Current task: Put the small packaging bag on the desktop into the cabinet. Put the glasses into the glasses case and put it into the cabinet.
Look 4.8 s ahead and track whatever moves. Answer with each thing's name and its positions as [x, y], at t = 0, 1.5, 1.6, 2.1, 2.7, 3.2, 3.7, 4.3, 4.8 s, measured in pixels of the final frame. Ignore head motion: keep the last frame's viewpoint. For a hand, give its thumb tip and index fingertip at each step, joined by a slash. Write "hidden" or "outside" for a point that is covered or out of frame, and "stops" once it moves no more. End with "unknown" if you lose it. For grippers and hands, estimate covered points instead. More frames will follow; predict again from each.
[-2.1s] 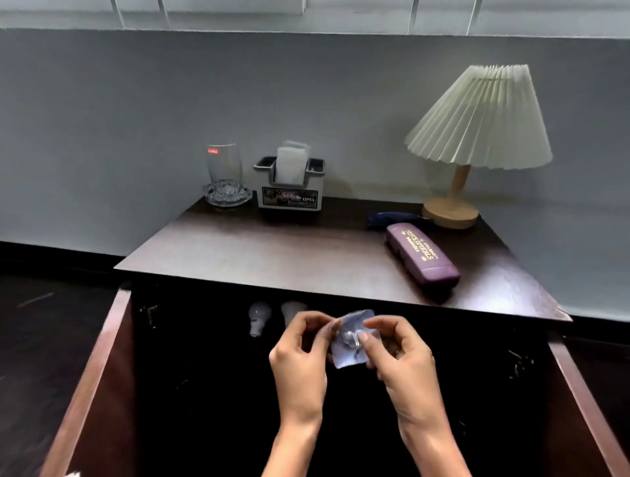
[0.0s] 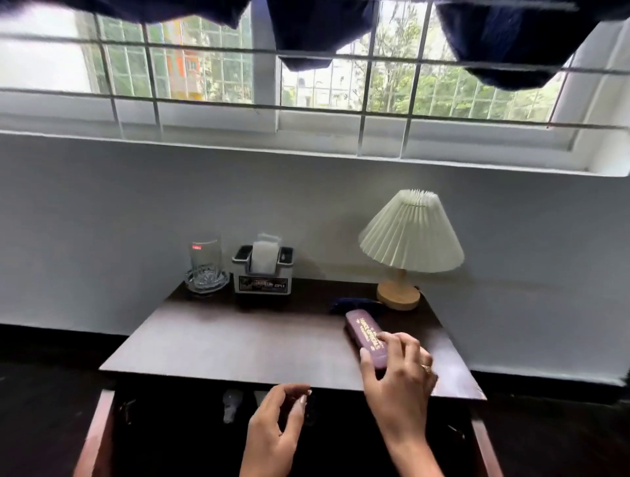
purple glasses case: [368, 338] [315, 336] [315, 337] [315, 335] [316, 331] [319, 328] [315, 314] [304, 307] [307, 310]
blue glasses: [356, 306] [356, 306] [356, 306] [356, 306] [356, 306] [356, 306] [356, 306] [361, 303] [318, 306]
left hand: [302, 399]/[313, 391] [315, 348]/[304, 324] [315, 350]/[305, 325] [315, 348]/[307, 324] [311, 350]/[296, 310] [309, 343]/[299, 312] [306, 337]/[289, 289] [293, 329]/[274, 287] [302, 330]/[282, 290]
right hand: [366, 357]/[381, 340] [331, 354]/[329, 335] [335, 355]/[331, 337] [334, 341]/[328, 334] [336, 325]/[332, 316] [335, 328]/[335, 314] [377, 315]/[371, 294] [373, 312]/[369, 302] [340, 322]/[327, 297]

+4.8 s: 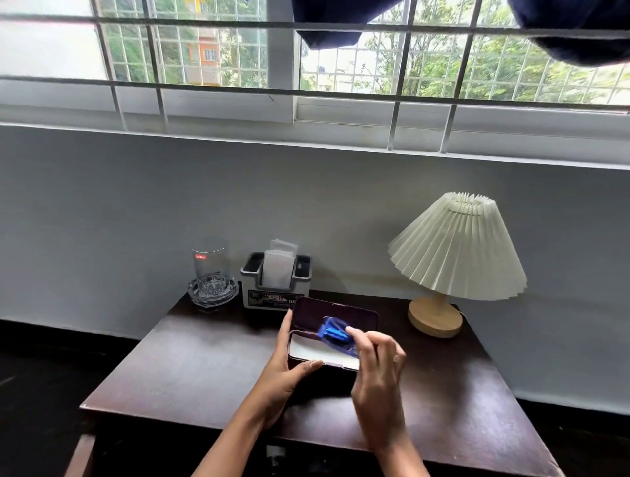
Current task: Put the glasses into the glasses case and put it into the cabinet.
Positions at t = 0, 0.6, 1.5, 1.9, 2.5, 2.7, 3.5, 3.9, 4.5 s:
purple glasses case: [327, 336] [337, 340] [336, 339] [336, 344] [333, 348] [333, 348] [334, 360] [338, 366] outside
blue glasses: [342, 336] [325, 351] [335, 351] [337, 349] hidden hidden hidden hidden hidden
left hand: [321, 364]/[298, 310] [322, 367]/[298, 315] [326, 364]/[300, 309] [321, 364]/[300, 322] [309, 346]/[301, 329] [310, 348]/[301, 329] [311, 344]/[304, 317] [317, 350]/[301, 326] outside/[294, 468]
right hand: [368, 358]/[352, 327] [340, 366]/[328, 335] [379, 330]/[375, 309] [386, 331]/[367, 327] [364, 349]/[356, 332] [364, 349]/[357, 331] [340, 357]/[332, 339] [345, 362]/[345, 353] outside

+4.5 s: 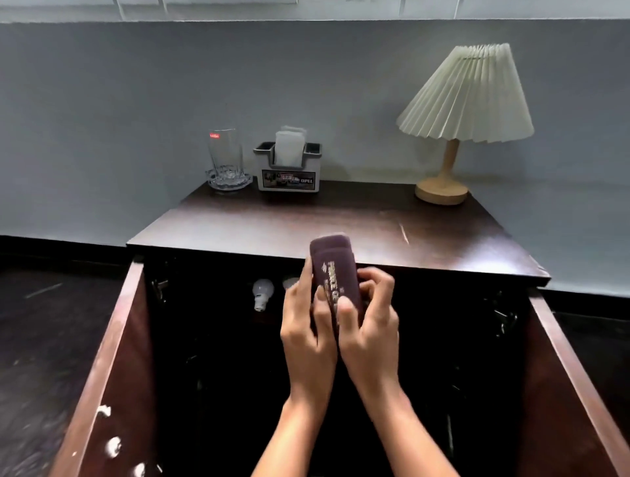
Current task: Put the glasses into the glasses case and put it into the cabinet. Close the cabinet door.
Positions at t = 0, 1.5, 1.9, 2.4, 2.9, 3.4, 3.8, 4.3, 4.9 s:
purple glasses case: [337, 277] [376, 308] [374, 310] [370, 327] [363, 361] [363, 361] [363, 361] hidden hidden
dark wooden cabinet door: [116, 388] [116, 388] [116, 388] [116, 388] [116, 388] [122, 442] [182, 412] [207, 379] [223, 336]
dark wooden cabinet door: [571, 393] [571, 393] [571, 393] [571, 393] [571, 393] [505, 411] [471, 384] [437, 356] [434, 334]
left hand: [322, 288]/[313, 256] [372, 318]/[369, 285] [367, 324]/[363, 289] [377, 342]/[370, 298] [188, 412]/[158, 358] [210, 416]/[202, 393] [280, 386]/[277, 337] [300, 364]/[294, 309] [318, 310]/[312, 270]
right hand: [338, 295]/[354, 275] [378, 292]/[384, 297] [385, 300]/[398, 302] [379, 322]/[380, 309] [538, 441]/[579, 390] [528, 455]/[539, 426] [432, 409]/[460, 401] [330, 351]/[364, 320] [342, 309]/[353, 268]

